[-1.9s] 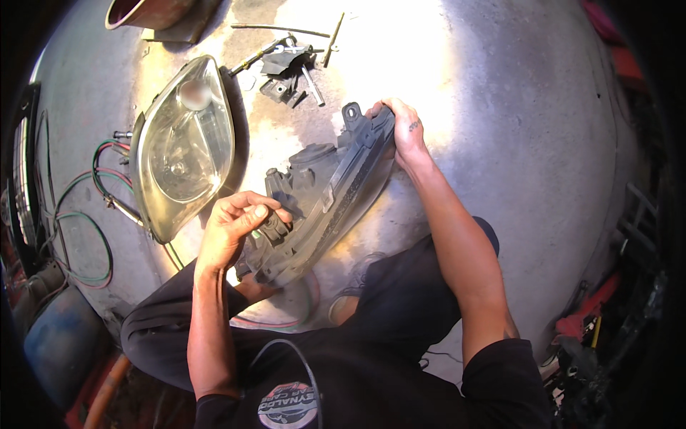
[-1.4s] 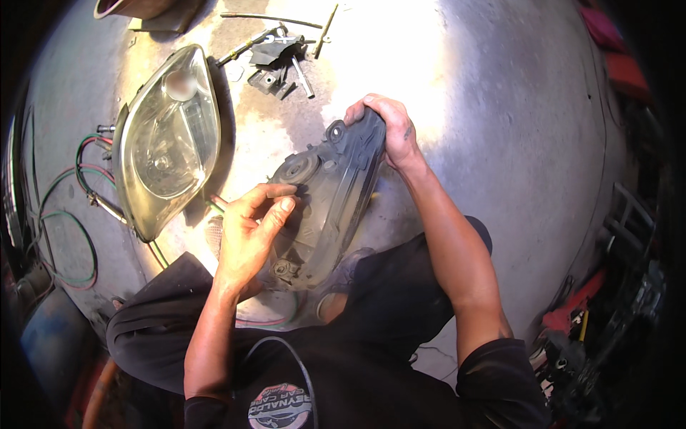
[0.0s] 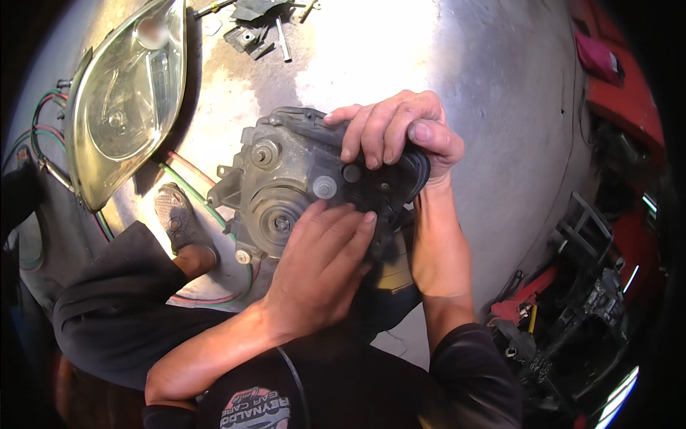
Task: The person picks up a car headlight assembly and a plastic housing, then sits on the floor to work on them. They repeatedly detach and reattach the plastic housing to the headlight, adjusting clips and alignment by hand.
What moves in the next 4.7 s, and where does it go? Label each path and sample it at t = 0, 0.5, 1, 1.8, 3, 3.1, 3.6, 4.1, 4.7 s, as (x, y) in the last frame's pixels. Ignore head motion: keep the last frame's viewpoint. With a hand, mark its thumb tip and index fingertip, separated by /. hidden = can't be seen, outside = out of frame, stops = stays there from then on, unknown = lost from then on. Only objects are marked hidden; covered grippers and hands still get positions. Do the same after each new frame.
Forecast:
headlight assembly with dark gray housing: (318, 188) (314, 182) (305, 167) (309, 157) (302, 217) (302, 217) (287, 224) (284, 190) (288, 160)
left hand: (358, 268)/(372, 219) (366, 265)/(377, 217) (352, 245)/(359, 196) (350, 180)/(317, 131) (306, 230)/(284, 208) (308, 231)/(283, 214) (294, 201)/(283, 194) (311, 129)/(303, 129) (238, 203)/(221, 164)
right hand: (420, 136)/(389, 164) (416, 131)/(389, 155) (396, 97)/(357, 132) (354, 80)/(336, 108) (333, 149)/(329, 176) (328, 150)/(326, 175) (321, 112)/(314, 144) (369, 78)/(350, 101) (378, 63)/(361, 81)

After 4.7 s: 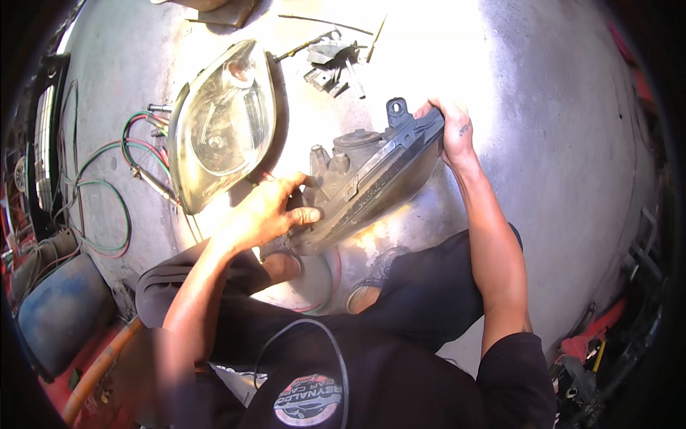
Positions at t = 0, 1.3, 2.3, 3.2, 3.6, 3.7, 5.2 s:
headlight assembly with dark gray housing: (364, 182) (394, 180) (389, 157) (420, 200) (415, 212) (415, 211) (477, 139)
left hand: (321, 213)/(310, 183) (348, 208)/(332, 169) (308, 199)/(283, 175) (361, 277)/(343, 236) (378, 315)/(364, 259) (381, 319)/(366, 258) (544, 145)/(519, 96)
right hand: (434, 97)/(423, 114) (463, 109)/(457, 111) (502, 112)/(488, 104) (487, 133)/(471, 134) (477, 135)/(454, 135) (476, 135)/(452, 135) (555, 143)/(549, 85)

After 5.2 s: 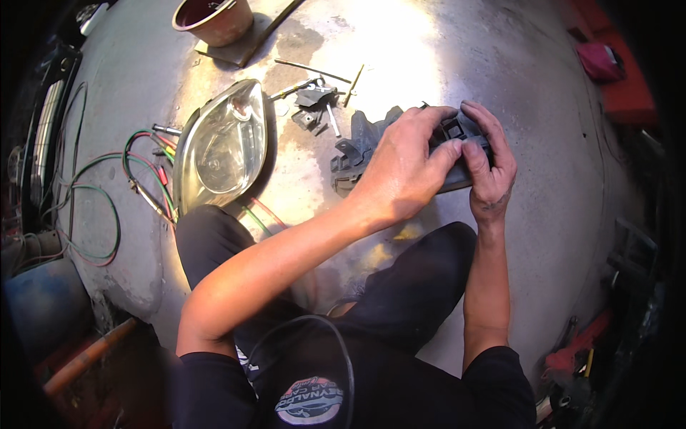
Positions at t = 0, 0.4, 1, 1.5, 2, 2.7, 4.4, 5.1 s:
headlight assembly with dark gray housing: (413, 150) (427, 158) (427, 163) (424, 173) (430, 177) (440, 184) (425, 177) (428, 169)
left hand: (455, 143)/(442, 118) (377, 203)/(359, 128) (391, 206)/(381, 134) (381, 175)/(384, 152) (382, 158)/(389, 150) (413, 139)/(410, 125) (385, 167)/(382, 152) (389, 161)/(383, 146)
right hand: (469, 143)/(469, 107) (503, 151)/(494, 129) (515, 169)/(510, 151) (516, 182)/(513, 158) (516, 188)/(512, 162) (538, 202)/(533, 178) (513, 187)/(513, 166) (509, 181)/(508, 160)

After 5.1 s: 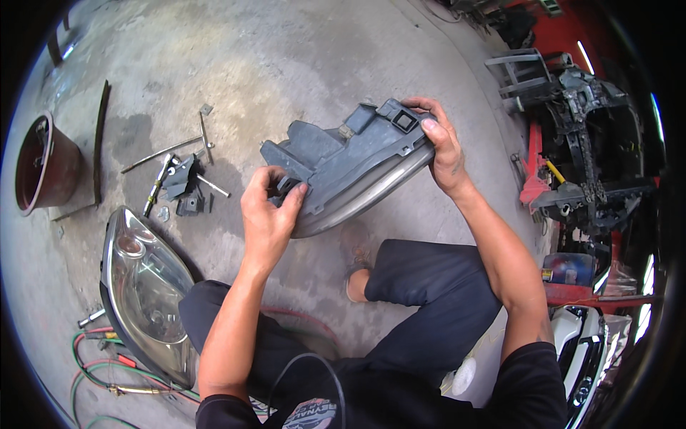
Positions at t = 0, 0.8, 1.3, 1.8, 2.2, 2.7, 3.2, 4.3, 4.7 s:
headlight assembly with dark gray housing: (345, 166) (346, 174) (348, 192) (341, 188) (336, 186) (334, 184) (337, 196) stops
small black plastic bracket: (190, 205) (190, 205) (190, 205) (192, 200) (190, 204) (223, 129) (296, 136) (324, 132) (330, 136)
left hand: (303, 187)/(286, 178) (359, 212)/(325, 148) (329, 184)/(311, 154) (205, 198)/(195, 206) (196, 205)/(194, 207) (200, 137)/(211, 132) (281, 149)/(282, 125) (308, 144)/(306, 128) (309, 140)/(307, 127)
right hand: (426, 124)/(404, 105) (410, 158)/(390, 123) (417, 173)/(393, 128) (432, 163)/(404, 122) (425, 150)/(397, 114) (414, 154)/(386, 117) (412, 175)/(382, 131) (415, 174)/(387, 132) (415, 167)/(385, 127)

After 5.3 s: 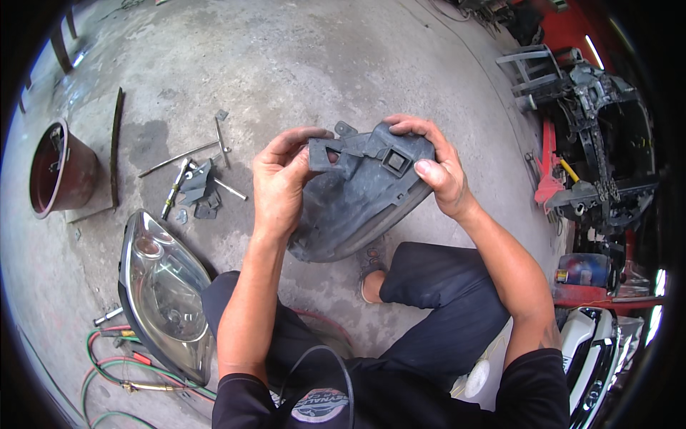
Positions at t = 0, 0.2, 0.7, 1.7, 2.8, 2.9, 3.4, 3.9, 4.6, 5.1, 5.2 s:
headlight assembly with dark gray housing: (354, 196) (353, 196) (350, 194) (353, 200) (358, 195) (358, 196) (358, 194) (359, 194) (362, 196) (374, 201) (373, 202)
small black plastic bracket: (332, 156) (331, 159) (329, 149) (337, 141) (337, 142) (337, 142) (340, 141) (339, 142) (332, 165) (354, 192) (356, 193)
left hand: (314, 146)/(319, 129) (307, 144)/(317, 125) (317, 141)/(321, 113) (317, 139)/(319, 123) (323, 142)/(324, 130) (323, 141)/(326, 130) (323, 137)/(327, 127) (321, 138)/(322, 132) (324, 147)/(327, 153) (356, 179)/(351, 180) (357, 183)/(351, 182)

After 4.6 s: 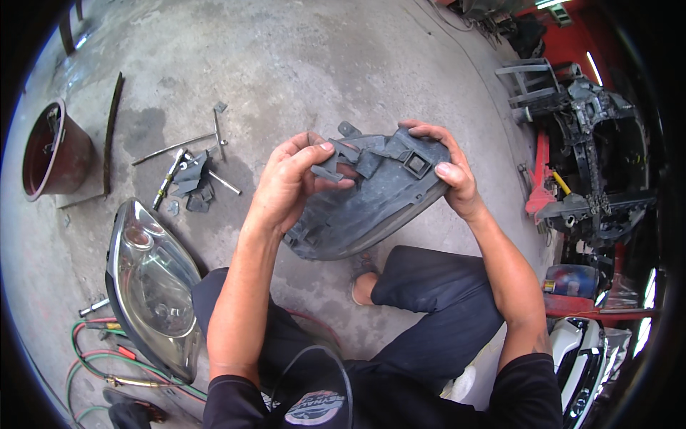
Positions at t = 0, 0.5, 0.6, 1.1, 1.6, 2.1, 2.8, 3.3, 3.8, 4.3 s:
headlight assembly with dark gray housing: (362, 195) (373, 201) (372, 202) (375, 200) (379, 203) (381, 195) (379, 190) (378, 188) stops
small black plastic bracket: (338, 161) (358, 190) (360, 191) (377, 204) (384, 217) (385, 210) (384, 191) (394, 176) (406, 193) (408, 204)
left hand: (329, 143)/(331, 150) (359, 177)/(353, 178) (360, 182)/(353, 180) (374, 203)/(370, 194) (387, 217)/(382, 208) (385, 202)/(386, 200) (375, 179)/(375, 170) (374, 184)/(375, 172) (376, 218)/(390, 205) (385, 232)/(400, 224)
right hand: (440, 170)/(410, 132) (449, 199)/(424, 140) (448, 209)/(425, 148) (458, 235)/(422, 181) (460, 229)/(425, 183) (457, 210)/(426, 160) (445, 184)/(425, 134) (435, 169)/(417, 126) (433, 171)/(415, 128) (436, 176)/(416, 135)

